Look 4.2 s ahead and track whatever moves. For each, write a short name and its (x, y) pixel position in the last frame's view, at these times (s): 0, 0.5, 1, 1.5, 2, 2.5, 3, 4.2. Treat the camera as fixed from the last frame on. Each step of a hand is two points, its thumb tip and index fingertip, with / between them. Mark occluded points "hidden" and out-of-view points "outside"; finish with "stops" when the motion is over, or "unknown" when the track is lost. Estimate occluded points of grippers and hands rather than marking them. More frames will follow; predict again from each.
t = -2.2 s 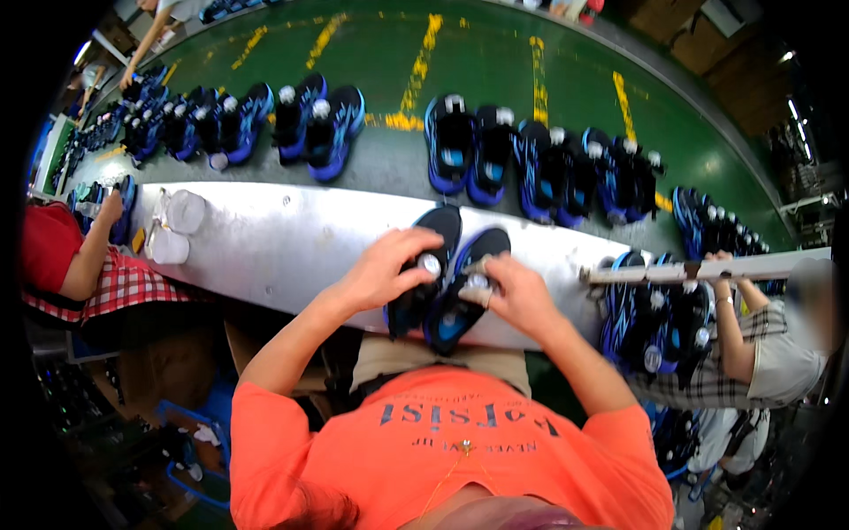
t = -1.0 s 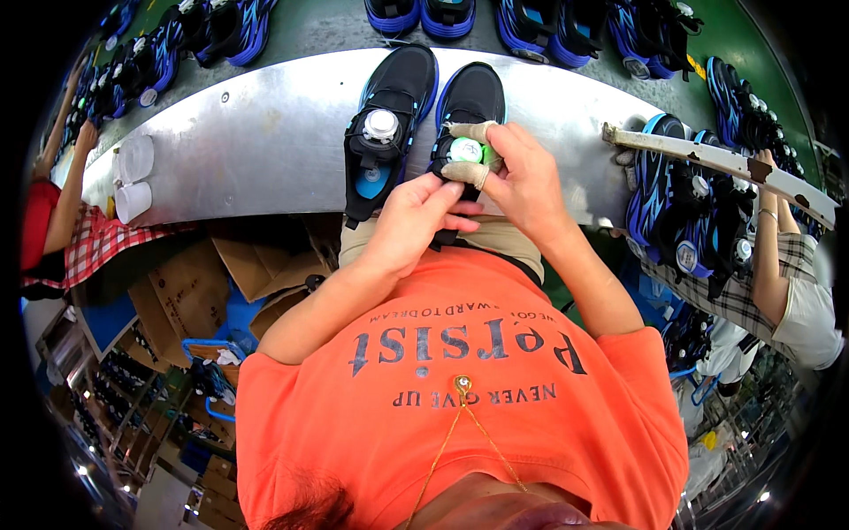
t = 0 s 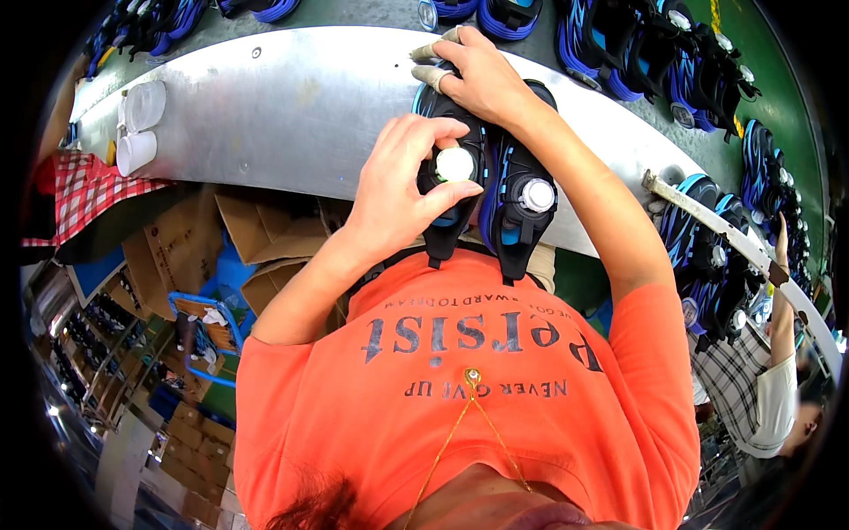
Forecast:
black and blue sneaker with dial: (451, 166) (450, 165) (446, 158) (464, 149) (468, 147) (464, 150) (388, 24) outside
black and blue sneaker with dial: (524, 185) (524, 185) (524, 185) (524, 185) (524, 185) (524, 185) (472, 55) outside
black and blue sneaker with dial: (508, 16) (508, 16) (508, 16) (508, 16) (508, 16) (508, 16) outside (560, 167)
left hand: (464, 185)/(463, 133) (464, 191)/(447, 151) (393, 202)/(409, 200) (441, 176)/(461, 180) (447, 173)/(463, 177) (477, 250)/(484, 226) (434, 79)/(420, 83) (490, 127)/(481, 122)
right hand: (417, 76)/(419, 54) (425, 77)/(421, 56) (473, 107)/(464, 81) (471, 177)/(444, 144) (480, 179)/(465, 134) (447, 71)/(454, 18) (555, 4)/outside (538, 173)/(527, 124)

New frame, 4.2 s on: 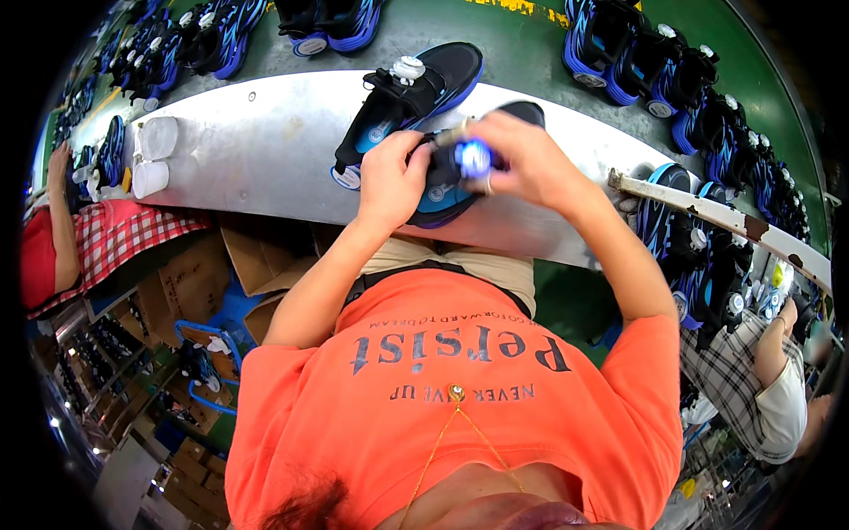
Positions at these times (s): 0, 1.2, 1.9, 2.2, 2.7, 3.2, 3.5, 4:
black and blue sneaker with dial: (405, 103) (405, 103) (443, 141) (460, 148) (465, 154) (478, 159) (479, 163) (490, 169)
black and blue sneaker with dial: (471, 166) (445, 211) (445, 211) (445, 211) (445, 211) (521, 243) (525, 237) (534, 235)
left hand: (429, 146)/(423, 143) (419, 163)/(419, 168) (410, 139)/(407, 139) (444, 167)/(436, 179) (469, 187)/(469, 201) (506, 193)/(506, 170) (504, 198)/(514, 174) (510, 196)/(523, 175)
right hand: (476, 181)/(453, 136) (471, 135)/(443, 81) (460, 171)/(439, 134) (472, 173)/(446, 143) (469, 181)/(438, 139) (529, 237)/(523, 209) (538, 241)/(534, 206) (537, 238)/(539, 205)

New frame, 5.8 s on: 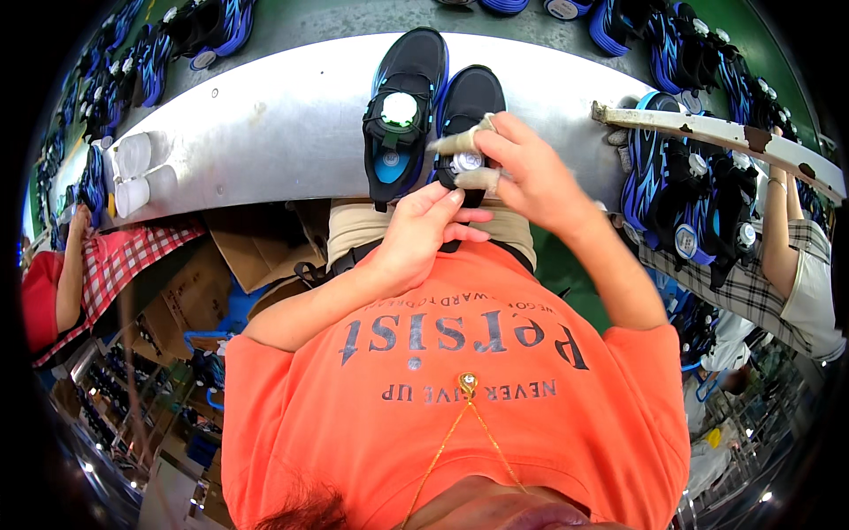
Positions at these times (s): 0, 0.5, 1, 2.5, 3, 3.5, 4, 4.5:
black and blue sneaker with dial: (403, 114) (400, 126) (402, 139) (318, 47) (210, 2) stops
black and blue sneaker with dial: (468, 139) (463, 158) (463, 158) (396, 52) outside stops
black and blue sneaker with dial: outside outside outside outside outside (382, 70) stops
black and blue sneaker with dial: (504, 5) (504, 5) (504, 5) outside outside (448, 128) (457, 139) (468, 136)
left hand: (458, 190)/(478, 187) (420, 139)/(415, 97) (413, 146)/(416, 95) (376, 80)/(368, 72) (425, 2)/outside (387, 163)/(396, 137) (418, 122)/(408, 129) (450, 166)/(447, 174)
right hand: (463, 180)/(456, 146) (379, 62)/(380, 38) (370, 72)/(369, 57) outside (453, 13)/outside (498, 174)/(465, 132) (469, 155)/(447, 129) (473, 174)/(447, 132)

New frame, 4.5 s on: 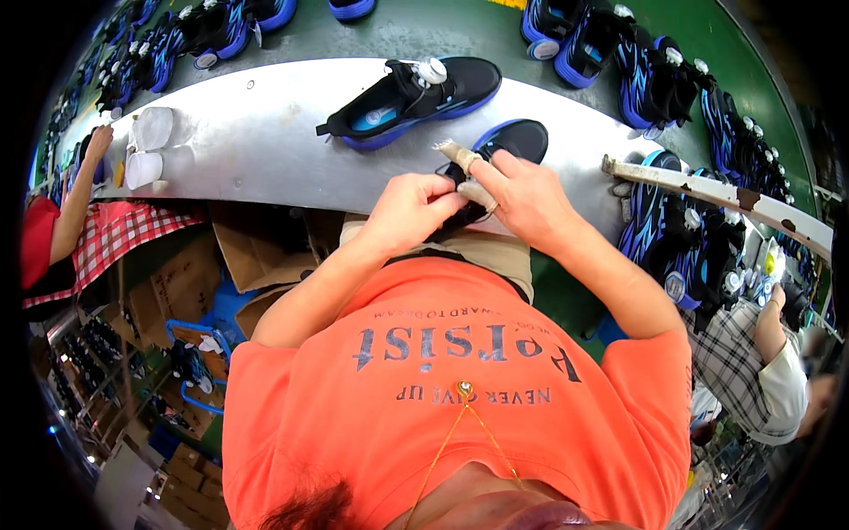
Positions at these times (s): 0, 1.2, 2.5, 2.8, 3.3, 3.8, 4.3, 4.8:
black and blue sneaker with dial: (414, 98) (437, 132) (466, 152) (480, 157) (488, 159) (463, 155) stops
black and blue sneaker with dial: (484, 175) (481, 203) (515, 201) (520, 203) (527, 208) (522, 197) stops
left hand: (463, 201)/(458, 207) (436, 156)/(424, 170) (487, 184)/(493, 158) (497, 189)/(508, 168) (492, 186)/(508, 157) (506, 234)/(514, 237) (506, 233)/(520, 234) (502, 253)/(507, 252)
right hand: (483, 211)/(465, 168) (457, 147)/(421, 108) (520, 230)/(516, 194) (528, 229)/(524, 190) (533, 236)/(531, 204) (520, 228)/(519, 192) (521, 229)/(519, 193) (519, 217)/(523, 186)

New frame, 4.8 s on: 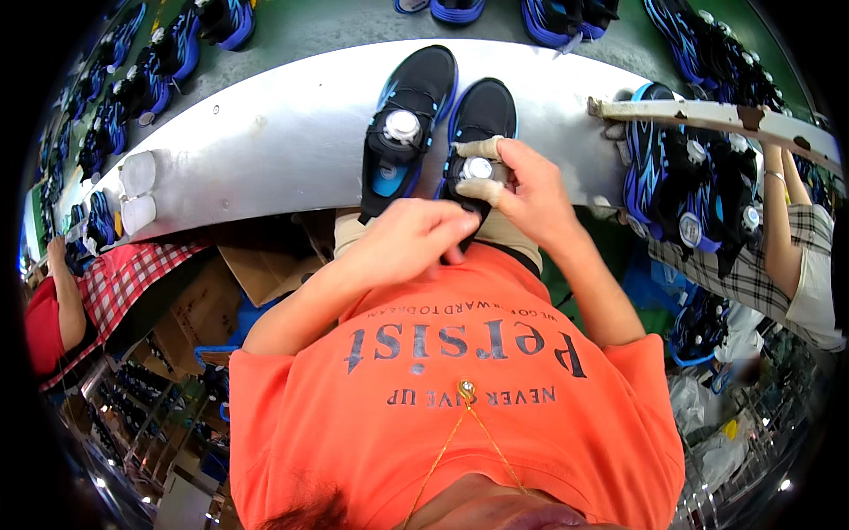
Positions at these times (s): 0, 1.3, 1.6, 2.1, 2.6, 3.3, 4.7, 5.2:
black and blue sneaker with dial: (405, 129) (399, 147) (399, 150) (390, 133) (387, 106) (197, 28) stops
black and blue sneaker with dial: (478, 152) (479, 174) (479, 174) (479, 174) (461, 145) (241, 4) stops
black and blue sneaker with dial: (411, 4) (411, 4) (411, 4) (411, 4) (411, 4) outside (362, 70) (362, 70)
black and blue sneaker with dial: (456, 9) (456, 9) (456, 9) (456, 9) (456, 9) (454, 51) (445, 133) (447, 154)
left hand: (460, 224)/(469, 221) (406, 161)/(430, 122) (414, 166)/(417, 128) (394, 180)/(417, 181) (415, 185)/(407, 185) (386, 51)/(375, 50) (428, 172)/(435, 187) (410, 166)/(413, 169)
right hand: (471, 183)/(470, 149) (382, 87)/(375, 69) (382, 87)/(375, 70) (405, 158)/(381, 134) (478, 29)/(477, 18) (441, 89)/(445, 71) (445, 177)/(408, 139) (441, 127)/(403, 78)

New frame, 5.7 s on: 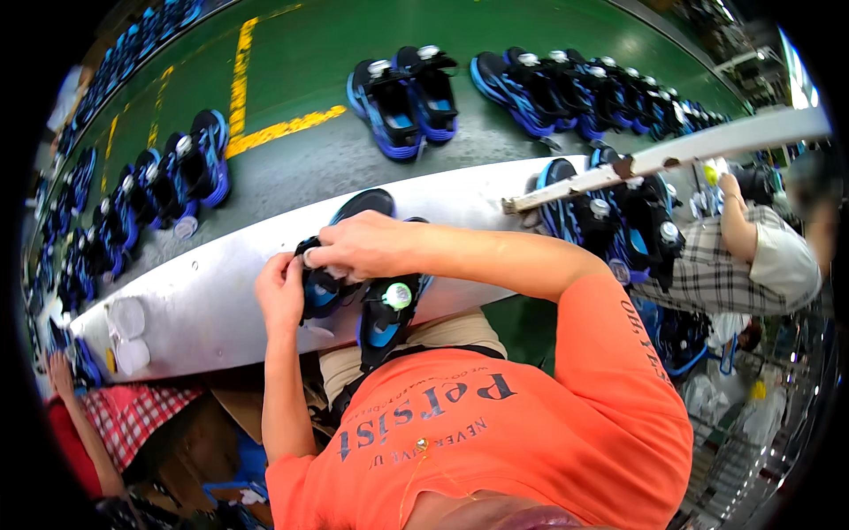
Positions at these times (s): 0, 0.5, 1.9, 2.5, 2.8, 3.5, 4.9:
black and blue sneaker with dial: (338, 258) (336, 256) (352, 262) (358, 259) (363, 257) (369, 279) (369, 279)
black and blue sneaker with dial: (393, 302) (393, 302) (408, 294) (407, 296) (412, 295) (426, 287) (426, 282)
left hand: (297, 260)/(297, 262) (326, 284)/(337, 289) (374, 265)/(377, 236) (385, 261)/(388, 229) (389, 266)/(388, 228) (428, 335)/(435, 335) (425, 325)/(441, 320)
right hand: (346, 277)/(321, 261) (328, 284)/(304, 266) (421, 325)/(404, 303) (421, 315)/(404, 285) (422, 314)/(408, 285) (428, 318)/(411, 295) (433, 322)/(413, 306)

